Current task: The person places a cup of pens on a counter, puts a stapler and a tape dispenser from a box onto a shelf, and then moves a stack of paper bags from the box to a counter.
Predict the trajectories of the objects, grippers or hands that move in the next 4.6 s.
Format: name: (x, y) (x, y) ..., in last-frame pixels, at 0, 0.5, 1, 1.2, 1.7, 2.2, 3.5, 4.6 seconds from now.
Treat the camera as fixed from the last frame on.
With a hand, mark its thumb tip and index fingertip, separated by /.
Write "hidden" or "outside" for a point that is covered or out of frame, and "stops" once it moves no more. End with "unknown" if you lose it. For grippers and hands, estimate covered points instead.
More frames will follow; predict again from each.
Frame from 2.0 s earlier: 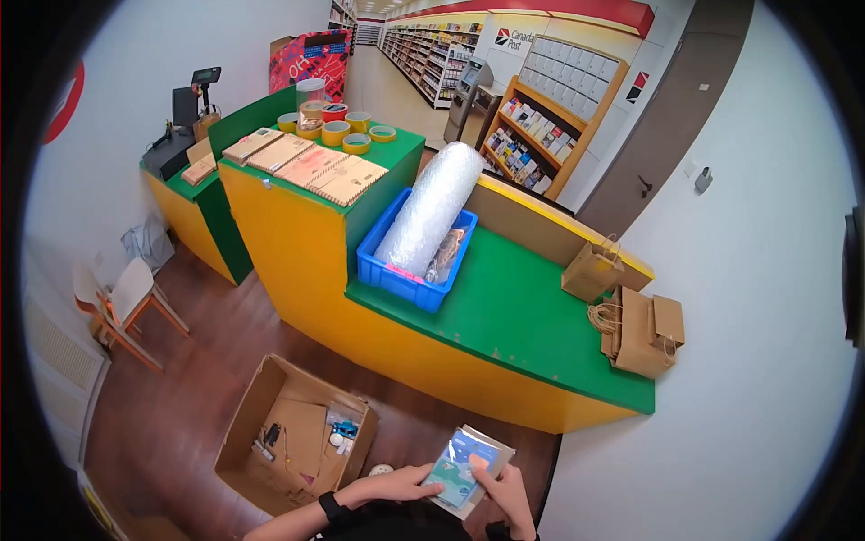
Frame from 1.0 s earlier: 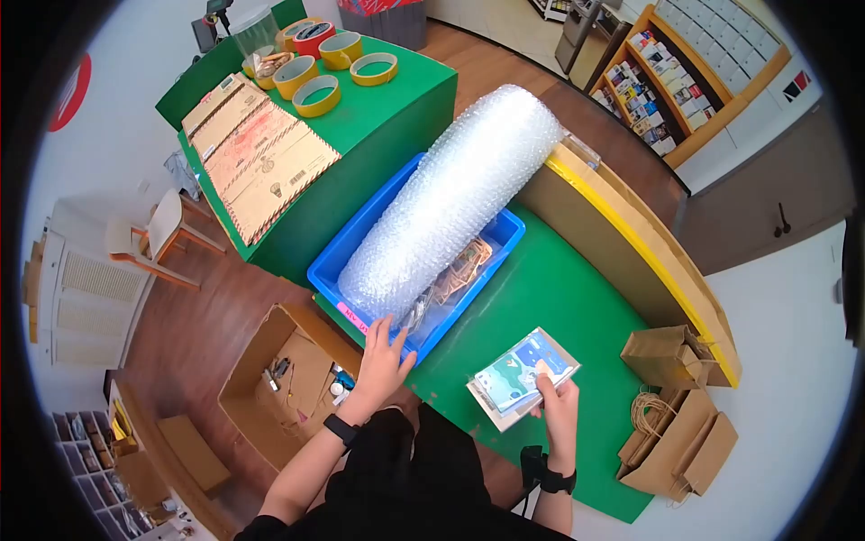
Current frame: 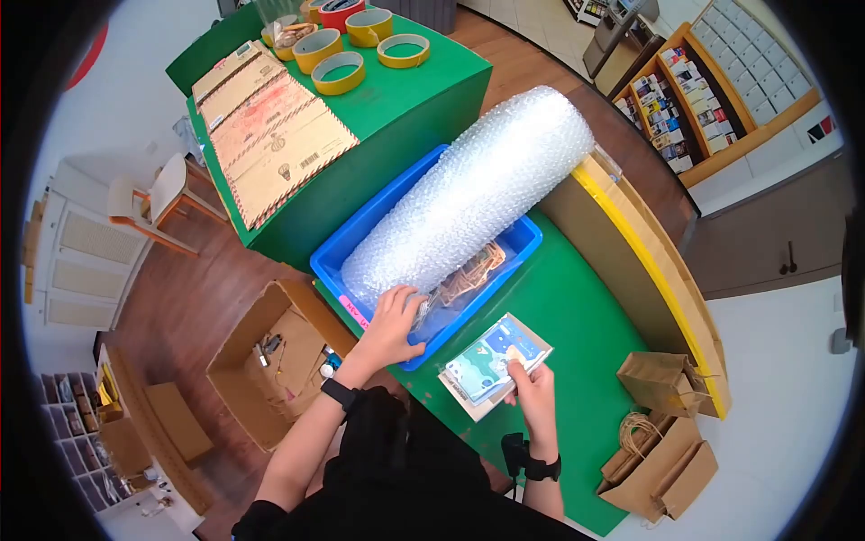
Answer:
stack of illustrated postcards in plastic sleeves: (495, 365) (457, 339) (431, 316) (431, 316) (431, 316) (431, 316) hidden hidden
left hand: (421, 339)/(427, 300) (399, 314)/(407, 293) (404, 321)/(407, 312) (404, 326)/(405, 323) (361, 389)/(359, 389) (292, 475)/(296, 475) (295, 414)/(297, 416) (297, 415)/(298, 417)
right hand: (513, 360)/(507, 366) (470, 332)/(465, 340) (443, 335)/(446, 355) (440, 337)/(438, 355) (442, 334)/(440, 354) (371, 409)/(376, 423) (340, 359)/(342, 359) (328, 356)/(331, 354)

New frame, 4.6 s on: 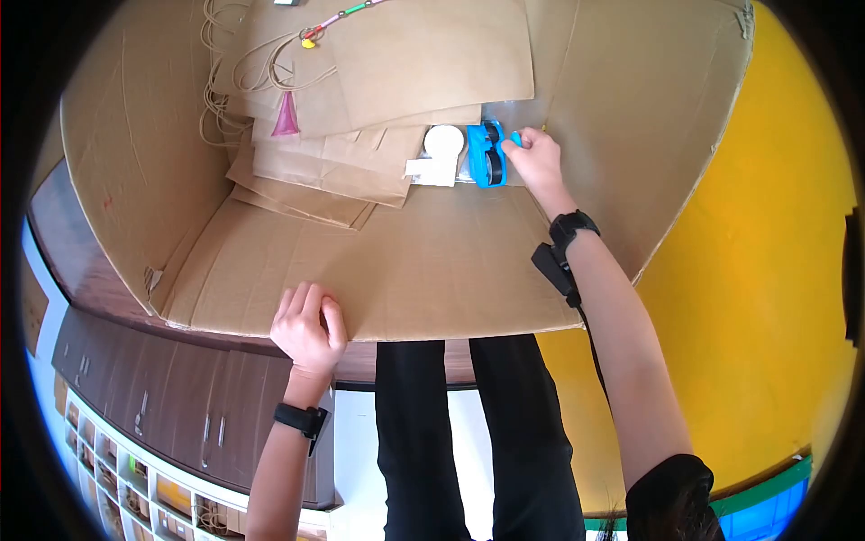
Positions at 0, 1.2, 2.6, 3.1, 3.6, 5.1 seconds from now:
blue desktop tape dispenser: (487, 153) (531, 283) hidden hidden outside outside
small round blue tape measure: (516, 138) hidden hidden hidden hidden outside
left hand: (324, 298)/(327, 307) (382, 342)/(373, 328) unknown
right hand: (510, 147)/(524, 155) (538, 331)/(560, 311) unknown

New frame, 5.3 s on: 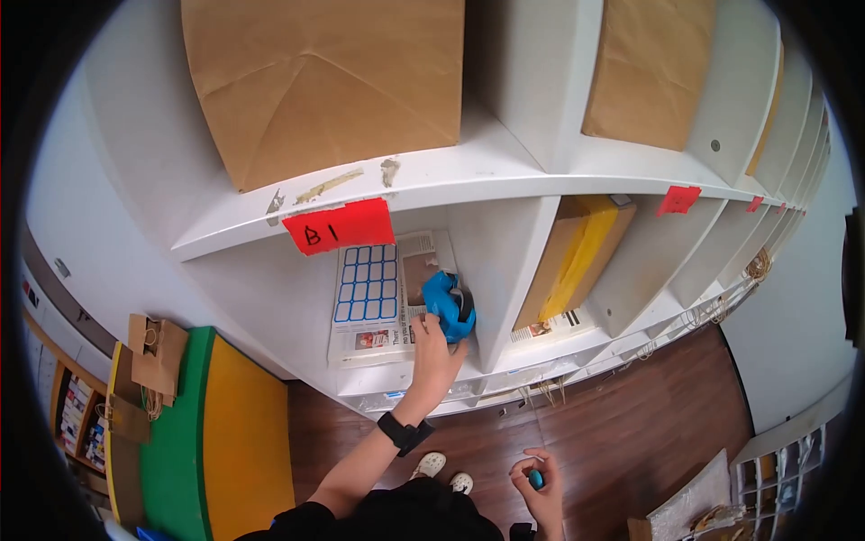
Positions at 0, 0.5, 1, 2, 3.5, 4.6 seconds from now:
blue desktop tape dispenser: (449, 304) (441, 308) (429, 297) hidden (359, 274) hidden
small round blue tape measure: (537, 479) (462, 395) hidden hidden hidden (353, 456)
left hand: (461, 342)/(437, 319) (434, 363)/(416, 327) (405, 363)/(404, 330) (401, 366)/(402, 333) (409, 365)/(401, 331) (330, 471)/(336, 459)
right hand: (511, 475)/(526, 454) (444, 383)/(467, 364) (433, 316)/(463, 302) (398, 286)/(404, 273) (406, 311)/(399, 294) (372, 455)/(376, 443)

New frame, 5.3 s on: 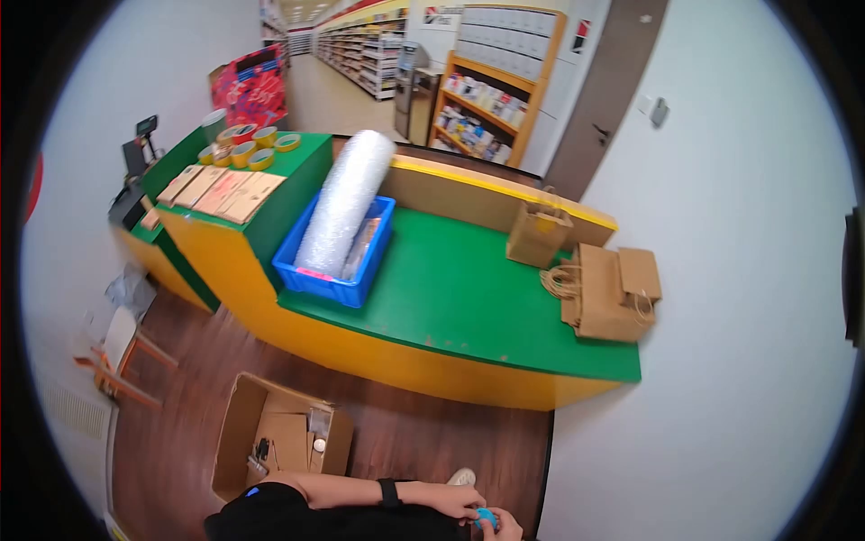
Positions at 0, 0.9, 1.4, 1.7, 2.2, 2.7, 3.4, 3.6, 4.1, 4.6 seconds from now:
small round blue tape measure: (485, 518) (499, 379) (367, 284) (330, 256) (311, 227) (364, 226) hidden hidden hidden hidden
left hand: (479, 517)/(476, 518) (419, 396)/(420, 402) (311, 389)/(316, 394) (299, 386)/(303, 392) (286, 361)/(290, 367) (288, 364)/(291, 370) (302, 383)/(306, 389) (314, 401)/(319, 408) (332, 436)/(336, 440) (340, 530)/(345, 531)
right hand: (490, 518)/(492, 511) (497, 379)/(492, 373) (366, 281)/(369, 284) (324, 253)/(326, 264) (305, 223)/(307, 234) (363, 222)/(369, 220) (370, 228)/(372, 225) (365, 227)/(368, 227) (370, 230)/(372, 233) (295, 317)/(294, 320)

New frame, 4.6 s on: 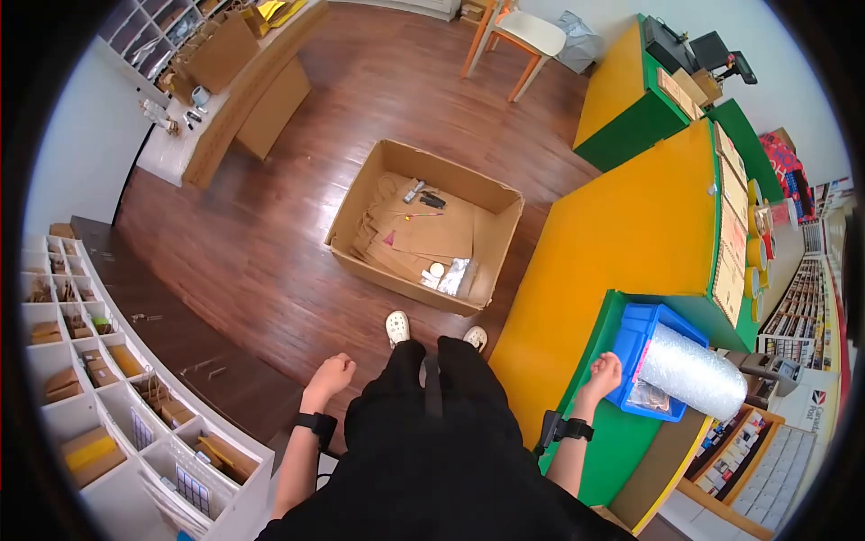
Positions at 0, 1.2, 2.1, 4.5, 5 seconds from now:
gray date stamp: (414, 191) (414, 191) (413, 195) hidden (153, 399)
black stapler: (432, 200) (432, 200) (421, 202) hidden (172, 271)
left hand: (352, 362)/(349, 361) (340, 235)/(327, 225) (333, 235)/(330, 230) unknown
right hand: (610, 357)/(607, 354) (446, 223)/(454, 224) (420, 205)/(409, 191) unknown

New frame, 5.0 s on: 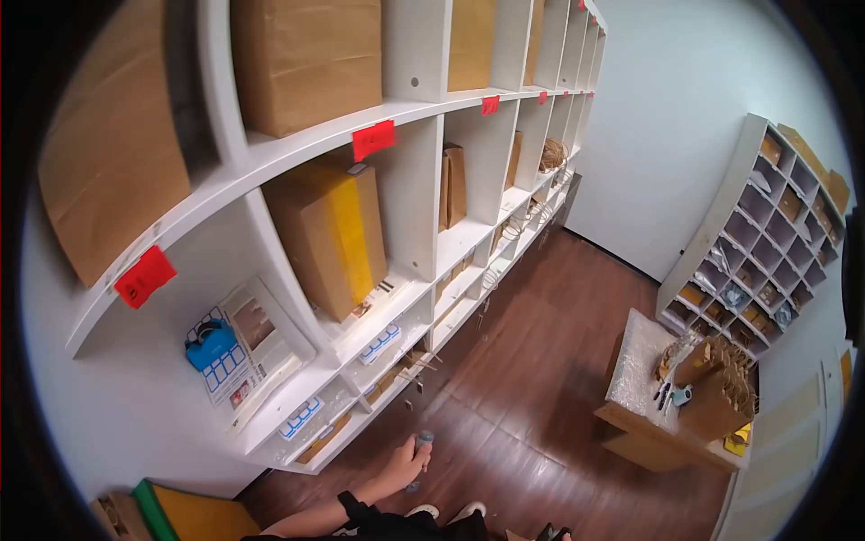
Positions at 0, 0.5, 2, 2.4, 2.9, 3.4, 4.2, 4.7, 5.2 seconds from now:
gray date stamp: (420, 457) (494, 305) (457, 227) (459, 231) (459, 231) (459, 231) hidden hidden hidden
black stapler: (551, 534) hidden (581, 258) (559, 228) (548, 234) (559, 284) (672, 350) (651, 353) (641, 366)
left hand: (430, 445)/(427, 444) (480, 299)/(482, 307) (472, 221)/(464, 207) (494, 230)/(497, 222) (539, 250)/(519, 244) (562, 294)/(550, 280) (675, 343)/(670, 341) (656, 346)/(653, 349) (645, 358)/(640, 361)
right hand: (580, 538)/(562, 534) (641, 433)/(625, 436) (578, 255)/(576, 259) (561, 227)/(555, 235) (551, 243)/(548, 240) (556, 299)/(561, 288) (697, 383)/(699, 385) (686, 439)/(685, 448) (670, 435)/(668, 443)

